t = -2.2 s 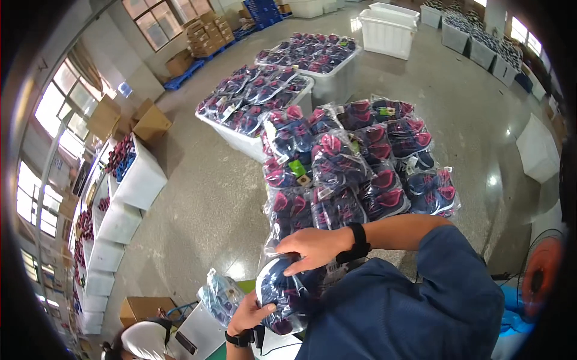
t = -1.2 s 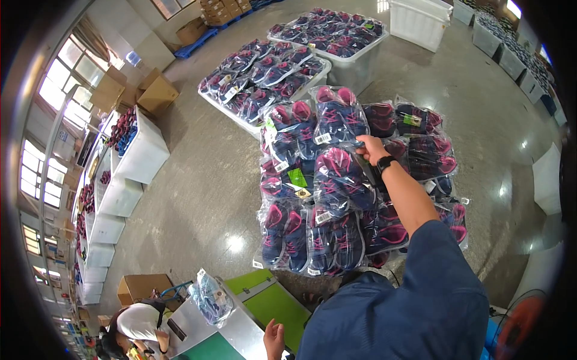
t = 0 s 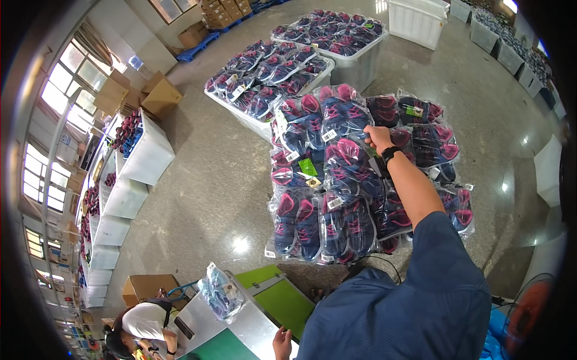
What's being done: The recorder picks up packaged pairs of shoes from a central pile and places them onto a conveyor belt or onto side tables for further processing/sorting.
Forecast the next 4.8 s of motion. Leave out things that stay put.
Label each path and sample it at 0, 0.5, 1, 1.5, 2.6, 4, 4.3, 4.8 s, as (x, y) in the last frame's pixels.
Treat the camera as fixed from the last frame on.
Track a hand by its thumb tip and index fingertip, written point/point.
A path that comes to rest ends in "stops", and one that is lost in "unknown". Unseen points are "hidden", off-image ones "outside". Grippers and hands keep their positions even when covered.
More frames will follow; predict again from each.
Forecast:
bagged navy and pink shoes: (344, 113) (331, 112) stops
bagged navy and pink shoes: hidden hidden outside outside outside (330, 315) (410, 211) (424, 111)
left hand: (288, 331)/(285, 327) (289, 335)/(285, 331) (290, 354)/(285, 354) outside outside (282, 295)/(298, 291) (276, 247)/(285, 234) (302, 272)/(305, 270)
right hand: (366, 129)/(367, 133) (377, 131)/(379, 138) (344, 180)/(342, 183) (304, 257)/(304, 258) (291, 293)/(294, 289) (320, 288)/(319, 267) (415, 167)/(408, 172) (450, 124)/(444, 128)

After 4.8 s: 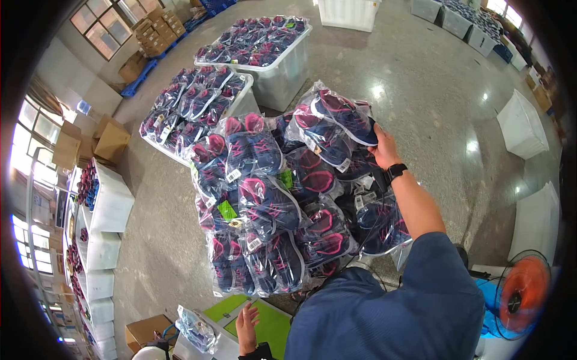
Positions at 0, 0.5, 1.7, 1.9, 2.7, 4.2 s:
bagged navy and pink shoes: (332, 125) (332, 133) (301, 155) (300, 158) (318, 162) (344, 126)
left hand: (243, 309)/(249, 304) (258, 255)/(259, 250) (273, 218)/(266, 185) (274, 223)/(267, 204) (290, 201)/(293, 192) (265, 311)/(265, 308)
right hand: (376, 125)/(370, 131) (376, 139)/(369, 143) (358, 176)/(338, 163) (370, 176)/(341, 158) (349, 164)/(341, 161) (354, 135)/(368, 116)

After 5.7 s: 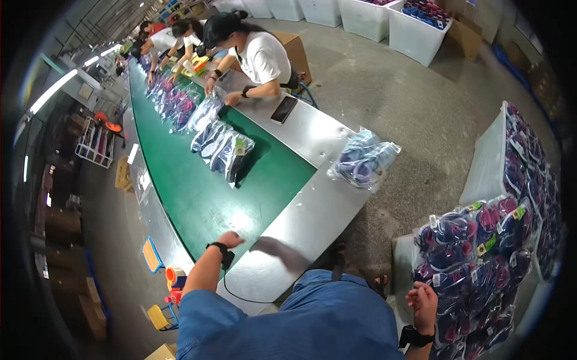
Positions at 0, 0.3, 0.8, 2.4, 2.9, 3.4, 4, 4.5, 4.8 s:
bagged navy and pink shoes: (232, 156) (232, 156) (236, 156) (327, 190) (427, 301) (479, 324) (513, 309) stops
left hand: (254, 242)/(248, 241) (239, 182)/(233, 179) (254, 168)/(245, 164) (285, 191)/(304, 192) (401, 237)/(393, 247) (450, 245)/(446, 263) (386, 244)/(384, 249) (336, 255)/(333, 257) (317, 248)/(314, 247)
right hand: (424, 289)/(419, 286) (416, 268)/(413, 266) (399, 270)/(398, 268) (413, 265)/(419, 256) (452, 292)/(454, 270) (480, 331)/(474, 324) (499, 323)/(497, 319) (485, 330)/(480, 326) (452, 309)/(443, 308)

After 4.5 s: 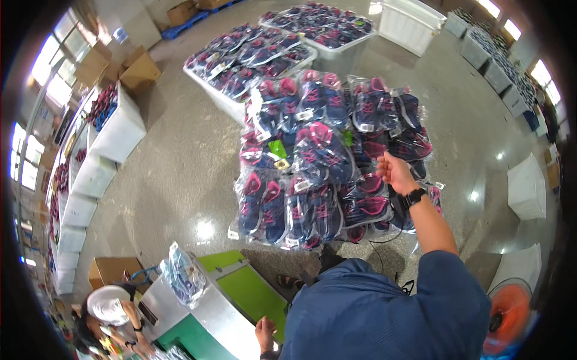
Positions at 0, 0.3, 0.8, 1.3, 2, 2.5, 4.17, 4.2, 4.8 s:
bagged navy and pink shoes: outside outside outside (194, 353) (206, 353) (224, 344) (260, 261) (260, 262) (267, 278)
left hand: (263, 317)/(267, 317) (256, 329)/(258, 328) outside (201, 359)/outside (216, 346)/(213, 354) outside/(220, 350) (210, 314)/(218, 304) (211, 314)/(218, 303) (229, 304)/(228, 290)
right hand: (388, 152)/(380, 160) (331, 226)/(327, 235) (298, 262)/(302, 263) (272, 276)/(278, 274) (279, 277)/(285, 276) (276, 282)/(279, 280) (291, 241)/(288, 241) (289, 242)/(287, 243) (278, 259)/(280, 258)

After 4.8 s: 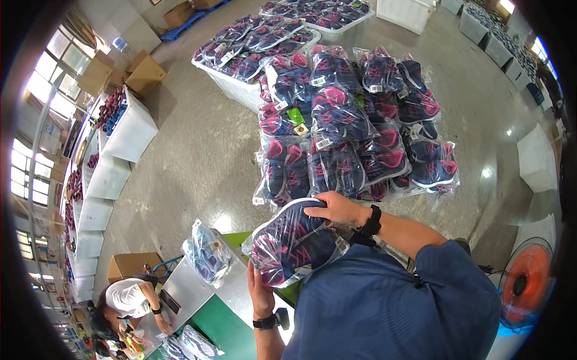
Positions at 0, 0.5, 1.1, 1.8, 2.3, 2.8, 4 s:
bagged navy and pink shoes: (294, 242) (297, 190) (301, 166) stops
bagged light blue shoes: (199, 344) (199, 344) (199, 344) (199, 344) (214, 328) (235, 324) (201, 302)
left hand: (257, 271)/(255, 257) (256, 270)/(253, 262) (268, 286)/(269, 282) (277, 326)/(271, 327) (220, 338)/(214, 344) (234, 329)/(234, 327) (205, 314)/(203, 314)
right hand: (307, 211)/(308, 213) (324, 156)/(322, 162) (327, 141)/(334, 142) (321, 172)/(316, 163) (282, 239)/(274, 231) (295, 246)/(288, 239) (329, 248)/(324, 240)

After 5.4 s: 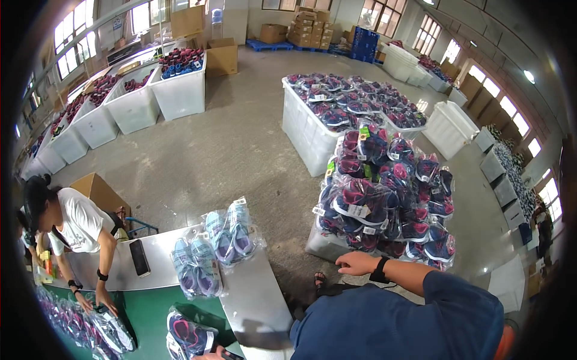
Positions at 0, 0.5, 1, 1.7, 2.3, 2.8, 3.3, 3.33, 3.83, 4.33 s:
bagged navy and pink shoes: (191, 335) (191, 330) (293, 288) (410, 237) (431, 236) (449, 227) (434, 232) (435, 232) (436, 234) hidden
left hand: (207, 343)/(194, 347) (191, 352)/(191, 337) (274, 322)/(264, 304) (391, 237)/(386, 238) (414, 245)/(407, 245) (359, 276)/(351, 275) (348, 290)/(339, 288) (347, 291)/(338, 288) (325, 301)/(316, 300) outside
right hand: (340, 272)/(339, 265) (349, 264)/(346, 258) (364, 247)/(351, 228) (422, 249)/(409, 232) (448, 244)/(442, 236) (464, 230)/(459, 229) (453, 234)/(450, 237) (453, 234)/(450, 237) (464, 248)/(460, 251) (396, 288)/(397, 292)

